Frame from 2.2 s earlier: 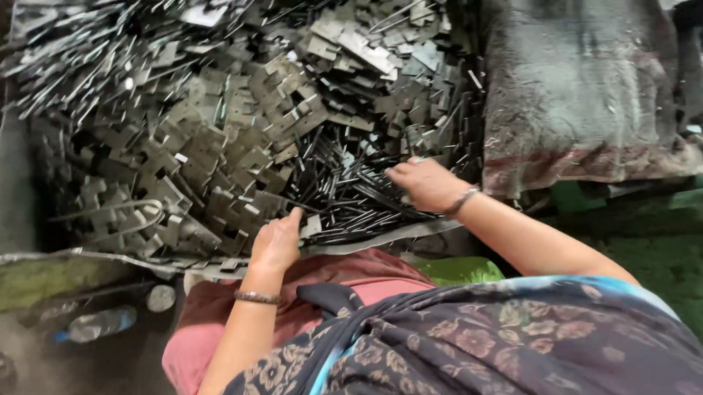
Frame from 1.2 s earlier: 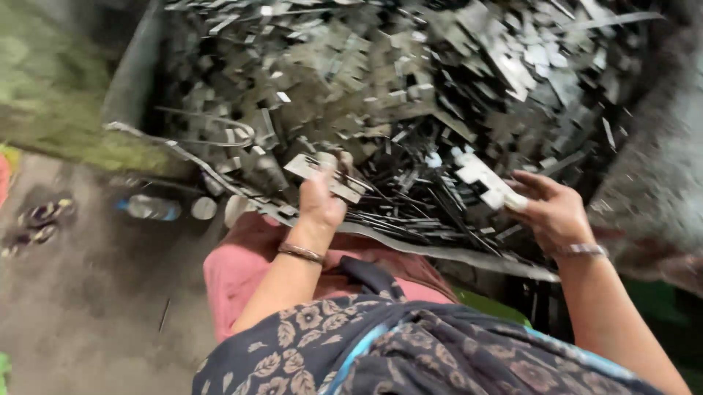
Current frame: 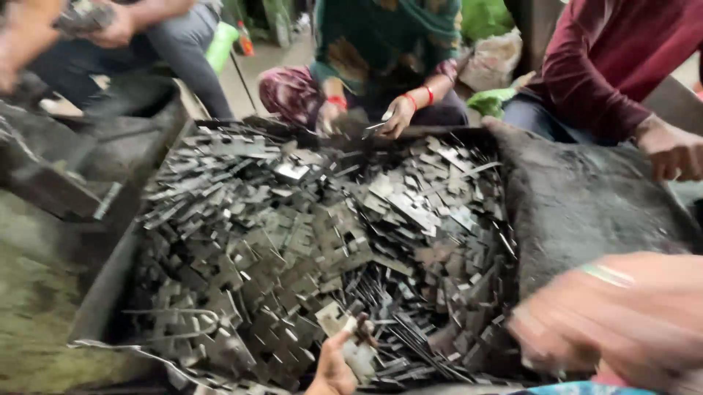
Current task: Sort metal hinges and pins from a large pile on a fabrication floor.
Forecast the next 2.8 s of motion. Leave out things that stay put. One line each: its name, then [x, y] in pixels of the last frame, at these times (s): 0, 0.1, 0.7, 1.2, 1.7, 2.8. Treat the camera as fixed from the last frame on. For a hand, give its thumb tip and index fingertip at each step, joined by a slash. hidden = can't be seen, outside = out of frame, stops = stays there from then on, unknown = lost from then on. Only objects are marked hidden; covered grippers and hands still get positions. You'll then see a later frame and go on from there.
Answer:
notched steel hinge leaf: [349, 338] [361, 337] [361, 329] [509, 242] [607, 253] [641, 246]
left hand: [352, 322]/[360, 313] [360, 323]/[371, 311] [373, 336]/[376, 314] [316, 309]/[321, 279] [322, 317]/[323, 291] [330, 287]/[329, 276]
right hand: [657, 324]/[594, 236] [478, 304]/[448, 253] [394, 363]/[360, 338] [531, 261]/[525, 237] [611, 270]/[620, 245] [454, 296]/[448, 276]

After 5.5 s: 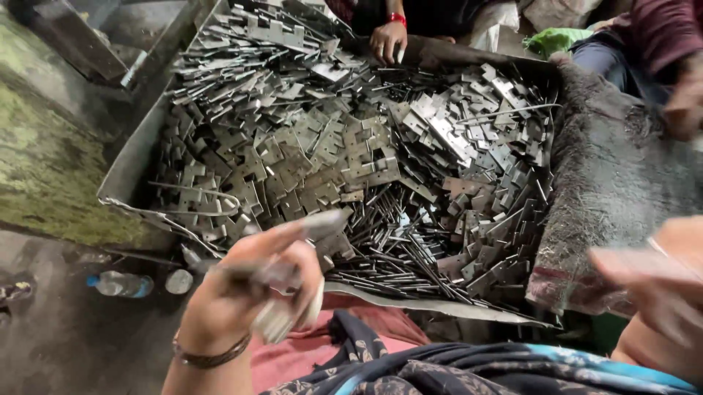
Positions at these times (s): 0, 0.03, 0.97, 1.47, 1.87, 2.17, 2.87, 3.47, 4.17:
notched steel hinge leaf: [264, 274] [272, 265] [361, 255] [357, 262] [314, 202] [327, 230] [335, 245] [360, 250] [346, 240]
notched steel hinge leaf: hidden hidden hidden hidden hidden hidden [449, 250] [377, 268] hidden
thin steel hinge pin: hidden hidden hidden hidden hidden [346, 231] [353, 250] hidden hidden
left hand: [298, 287]/[332, 220] [313, 276]/[337, 211] [361, 250]/[368, 238] [359, 256]/[365, 253] [340, 204]/[340, 196] [334, 214]/[339, 205] [350, 235]/[360, 225] [349, 227]/[377, 224] [338, 219]/[358, 214]
right hand: [608, 180]/[630, 145] [608, 180]/[630, 145] [447, 165]/[460, 132] [600, 2]/[551, 12] [525, 35]/[516, 28] [475, 156]/[480, 144] [477, 241]/[461, 235] [385, 261]/[356, 234] [460, 288]/[413, 233]

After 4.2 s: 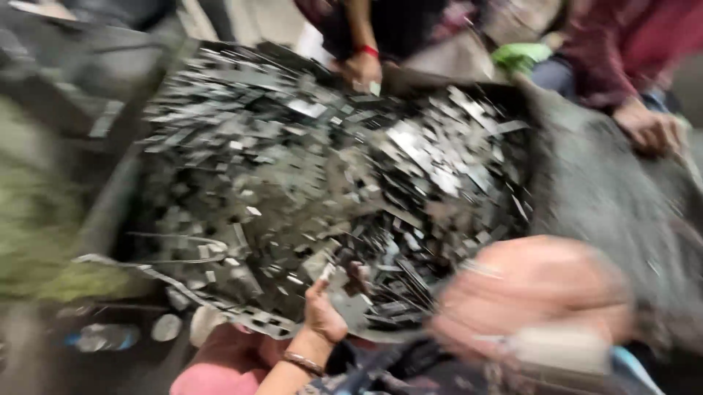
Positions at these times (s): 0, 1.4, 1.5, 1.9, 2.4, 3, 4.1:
notched steel hinge leaf: [338, 287] hidden hidden [629, 239] [629, 239] hidden hidden
notched steel hinge leaf: hidden hidden hidden [325, 249] [369, 259] [312, 253] [371, 252]
notched steel hinge leaf: hidden hidden hidden hidden hidden [448, 285] [454, 266]
left hand: [330, 269]/[349, 262] [326, 259]/[306, 239] [332, 264]/[311, 246] [318, 256]/[315, 247] [358, 261]/[353, 254] [286, 230]/[306, 216] [359, 260]/[374, 238]

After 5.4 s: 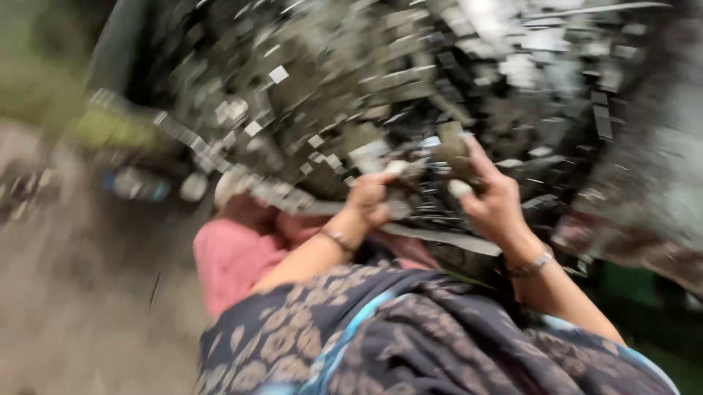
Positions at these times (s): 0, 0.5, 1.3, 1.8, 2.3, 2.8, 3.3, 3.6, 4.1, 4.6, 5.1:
notched steel hinge leaf: [379, 173] [466, 161] [702, 175] hidden hidden hidden hidden hidden hidden hidden hidden
notched steel hinge leaf: hidden hidden [363, 165] [382, 177] [375, 174] [407, 207] [402, 192] [530, 144] [685, 162] [685, 162] hidden
notched steel hinge leaf: hidden hidden hidden [527, 162] [492, 167] [428, 216] hidden hidden hidden hidden hidden
notched steel hinge leaf: hidden hidden hidden hidden hidden hidden hidden hidden [370, 138] [383, 145] [401, 180]
left hand: [396, 170]/[409, 165] [417, 204]/[404, 173] [355, 164]/[368, 146] [385, 179]/[387, 174] [393, 165]/[402, 158] [414, 187]/[435, 188] [404, 178]/[429, 181] [419, 182]/[404, 149] [366, 162]/[373, 141] [399, 156]/[391, 146] [406, 181]/[407, 171]
right hand: [453, 187]/[460, 141] [495, 186]/[486, 159] [529, 189]/[521, 158] [551, 164]/[556, 149] [492, 182]/[508, 135] [446, 232]/[417, 219] [432, 235]/[407, 199] [549, 176]/[553, 147] [563, 164]/[567, 140] [506, 181]/[493, 157] [507, 187]/[497, 170]

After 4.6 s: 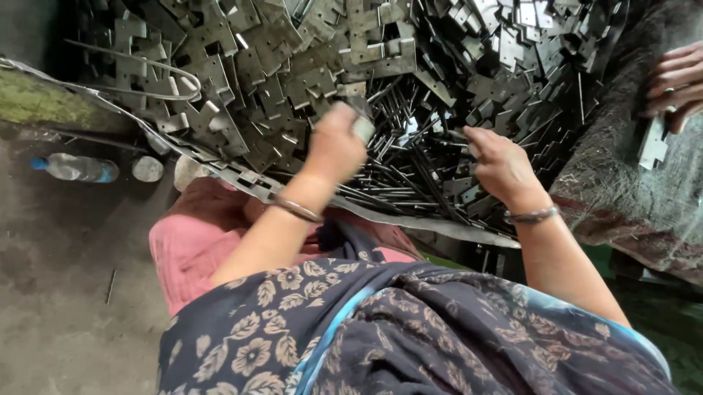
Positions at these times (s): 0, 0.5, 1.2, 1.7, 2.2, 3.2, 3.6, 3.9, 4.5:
notched steel hinge leaf: [351, 118] [373, 158] [376, 137] [308, 141] [382, 167] [666, 133] [666, 133] [666, 133] hidden
notched steel hinge leaf: hidden [456, 149] [486, 159] [460, 160] [402, 174] hidden hidden hidden hidden
notched steel hinge leaf: hidden hidden hidden hidden hidden [317, 152] [346, 154] [332, 162] [240, 139]
notched steel hinge leaf: hidden hidden hidden hidden hidden [463, 180] [479, 158] [532, 129] [410, 164]
left hand: [367, 131]/[358, 119] [376, 158]/[376, 147] [365, 139]/[367, 128] [329, 129]/[328, 117] [384, 140]/[415, 142] [325, 162]/[318, 145] [335, 133]/[355, 89] [321, 147]/[321, 133] [268, 155]/[255, 113]
right hand: [478, 155]/[465, 129] [480, 162]/[470, 144] [490, 153]/[482, 139] [472, 149]/[464, 139] [412, 195]/[407, 152] [476, 186]/[465, 171] [492, 158]/[492, 147] [534, 129]/[532, 98] [419, 180]/[414, 147]

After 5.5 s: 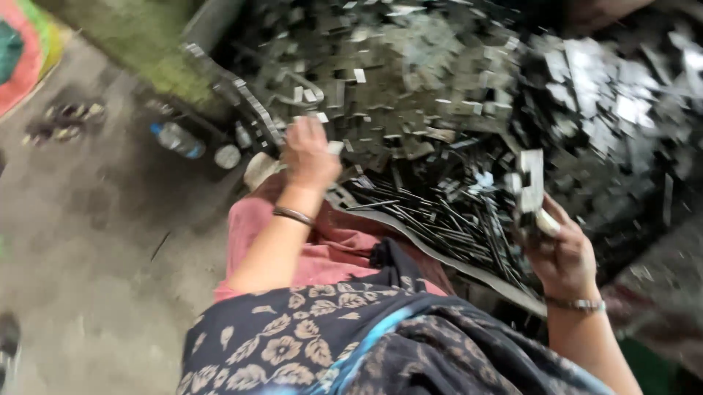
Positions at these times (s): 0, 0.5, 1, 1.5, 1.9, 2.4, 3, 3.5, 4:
notched steel hinge leaf: [531, 187] outside outside outside outside outside hidden hidden hidden
notched steel hinge leaf: hidden hidden [401, 150] [409, 172] [401, 199] [376, 166] [406, 185] [453, 179] outside
notched steel hinge leaf: hidden hidden hidden [578, 195] [549, 223] [579, 211] [584, 184] [459, 172] hidden
thin steel hinge pin: hidden hidden [395, 142] [392, 150] [389, 156] [386, 163] [412, 182] hidden hidden
left hand: [341, 145]/[324, 127] [329, 116]/[330, 111] [378, 119]/[380, 108] [404, 178]/[407, 170] [397, 201]/[402, 191] [394, 162]/[402, 160] [417, 179]/[433, 161] [445, 193]/[447, 165] [354, 132]/[355, 134]
right hand: [546, 219]/[531, 189] outside [586, 190]/[638, 158] [578, 205]/[599, 181] [555, 224]/[552, 210] [594, 208]/[601, 206] [577, 220]/[591, 197] [470, 215]/[468, 180] outside

